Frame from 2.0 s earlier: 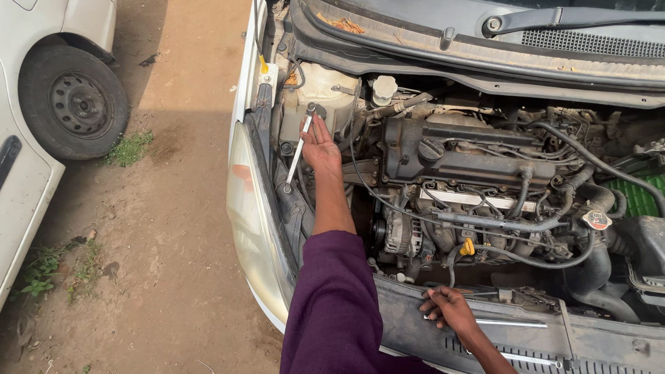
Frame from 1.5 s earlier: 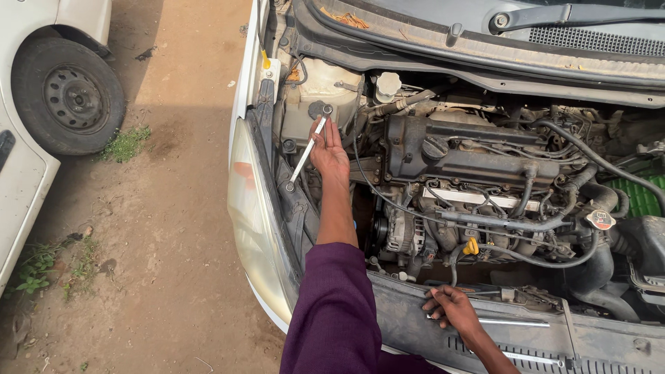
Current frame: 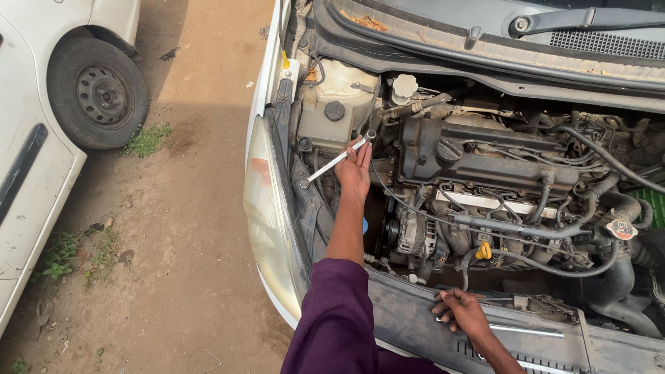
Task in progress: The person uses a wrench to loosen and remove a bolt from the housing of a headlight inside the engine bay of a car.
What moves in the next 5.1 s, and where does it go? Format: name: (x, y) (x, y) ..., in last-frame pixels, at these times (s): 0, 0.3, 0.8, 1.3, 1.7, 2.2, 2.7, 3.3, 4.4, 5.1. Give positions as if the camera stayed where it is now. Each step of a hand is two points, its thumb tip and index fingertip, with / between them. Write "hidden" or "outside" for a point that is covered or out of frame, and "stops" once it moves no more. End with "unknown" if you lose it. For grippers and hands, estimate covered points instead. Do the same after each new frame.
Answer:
silver ring wrench: (337, 160) (341, 152) (299, 191) (265, 211) stops
left hand: (347, 146)/(357, 139) (352, 141)/(365, 136) (310, 207)/(321, 214) (301, 225)/(282, 242) (296, 225)/(282, 242) stops
right hand: (444, 293)/(438, 300) (444, 293)/(438, 300) (439, 291)/(434, 298) (339, 203)/(351, 199) (304, 189)/(319, 183) (304, 194)/(309, 180) (305, 193)/(312, 181) (302, 190)/(308, 181) (302, 192)/(311, 179) (307, 189)/(305, 177)

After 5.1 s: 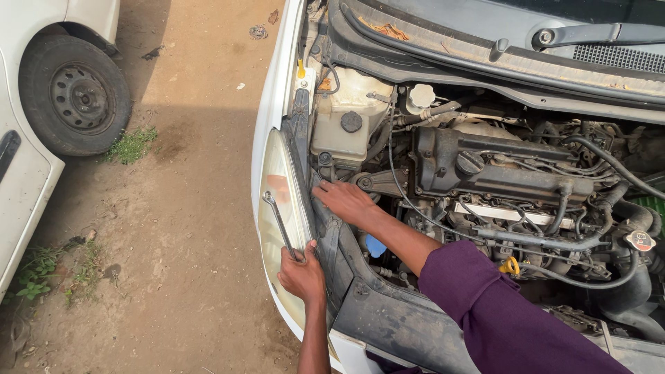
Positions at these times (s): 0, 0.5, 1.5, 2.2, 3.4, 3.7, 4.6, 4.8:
small dark bolt: hidden hidden (326, 200) (339, 191) (336, 193) (338, 193) (323, 196) hidden
right hand: (326, 204)/(323, 191) (324, 208)/(322, 194) (334, 200)/(322, 195) (340, 191)/(338, 186) (342, 196)/(337, 190) (347, 193)/(342, 188) (332, 201)/(321, 194) (329, 203)/(326, 199)

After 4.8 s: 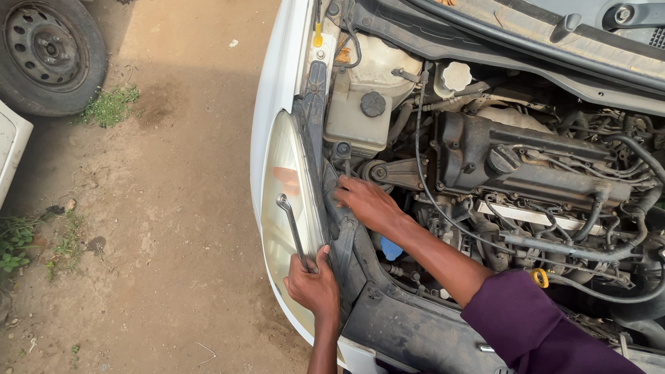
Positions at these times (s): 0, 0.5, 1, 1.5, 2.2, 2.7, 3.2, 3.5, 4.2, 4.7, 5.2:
silver ring wrench: (294, 231) (294, 230) (293, 234) (291, 234) (290, 235) (289, 237) (291, 235) (311, 236) (370, 215) (361, 192) (369, 175)
left hand: (326, 246)/(315, 273) (326, 247)/(314, 272) (326, 250)/(313, 274) (324, 249)/(311, 274) (323, 252)/(309, 278) (323, 254)/(310, 280) (322, 254)/(309, 278) (327, 258)/(318, 276) (317, 281)/(314, 290) (314, 268)/(312, 290) (311, 263)/(309, 283)
right hand: (344, 205)/(341, 200) (333, 213)/(340, 193) (333, 210)/(346, 200) (334, 212)/(333, 196) (337, 210)/(331, 200) (327, 205)/(334, 204) (333, 198)/(350, 220) (338, 254)/(336, 258) (375, 218)/(383, 227) (363, 196)/(370, 188) (362, 185)/(369, 172)

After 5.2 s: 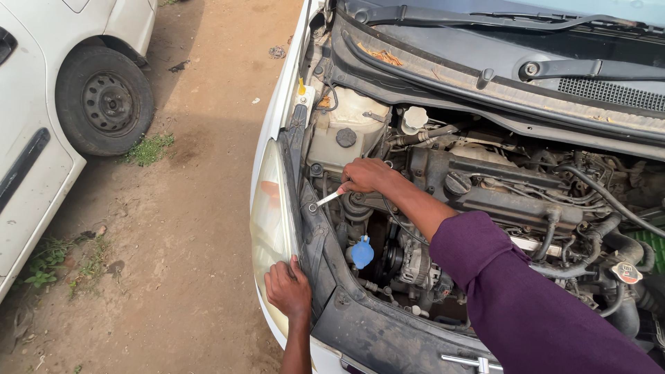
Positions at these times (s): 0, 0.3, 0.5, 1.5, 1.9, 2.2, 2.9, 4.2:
silver ring wrench: (347, 188) (338, 185) (332, 183) (343, 182) (334, 238) (319, 248) (348, 197) (327, 245)
right hand: (340, 194)/(348, 186) (336, 189)/(344, 181) (330, 185)/(338, 177) (336, 191)/(353, 180) (329, 238)/(335, 252) (318, 248)/(310, 260) (348, 199)/(356, 197) (322, 247)/(326, 261)

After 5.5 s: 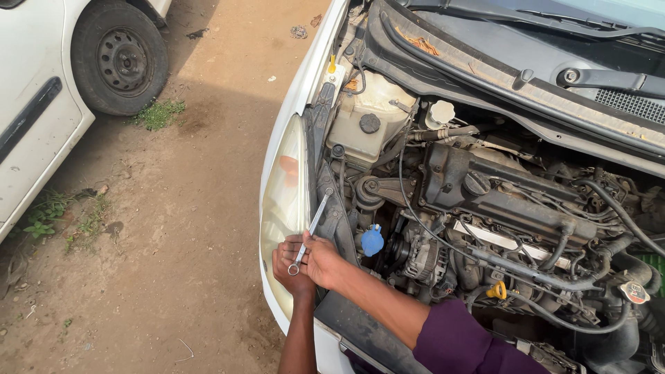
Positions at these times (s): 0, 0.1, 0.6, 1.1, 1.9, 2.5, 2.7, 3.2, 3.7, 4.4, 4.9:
silver ring wrench: (311, 231) (312, 231) (312, 231) (314, 223) (367, 173) (359, 161) (366, 171) (325, 227) (330, 232) (330, 210) (376, 181)
left hand: (298, 245)/(295, 249) (297, 246)/(295, 248) (303, 241)/(297, 252) (305, 241)/(298, 252) (306, 233)/(300, 253) (307, 233)/(301, 253) (306, 232)/(301, 252) (298, 234)/(297, 251) stops
right hand: (306, 231)/(290, 240) (309, 232)/(293, 240) (307, 232)/(296, 236) (311, 230)/(302, 241) (363, 174)/(392, 175) (354, 164)/(377, 153) (362, 172)/(387, 167) (320, 245)/(313, 256) (327, 249)/(321, 263) (344, 224)/(340, 243) (386, 175)/(396, 179)

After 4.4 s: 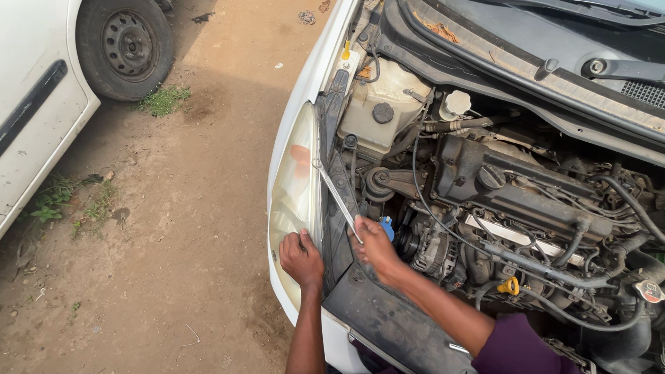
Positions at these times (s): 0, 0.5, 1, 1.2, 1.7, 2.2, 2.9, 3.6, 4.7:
silver ring wrench: (342, 206) (389, 176) (380, 158) (379, 156) (341, 229) (331, 224) (332, 226) (336, 209) (381, 153)
right hand: (356, 221)/(351, 239) (399, 171)/(409, 175) (384, 152)/(405, 151) (382, 151)/(401, 145) (333, 254)/(332, 268) (319, 247)/(313, 258) (318, 250)/(313, 257) (342, 236)/(332, 239) (385, 146)/(400, 140)

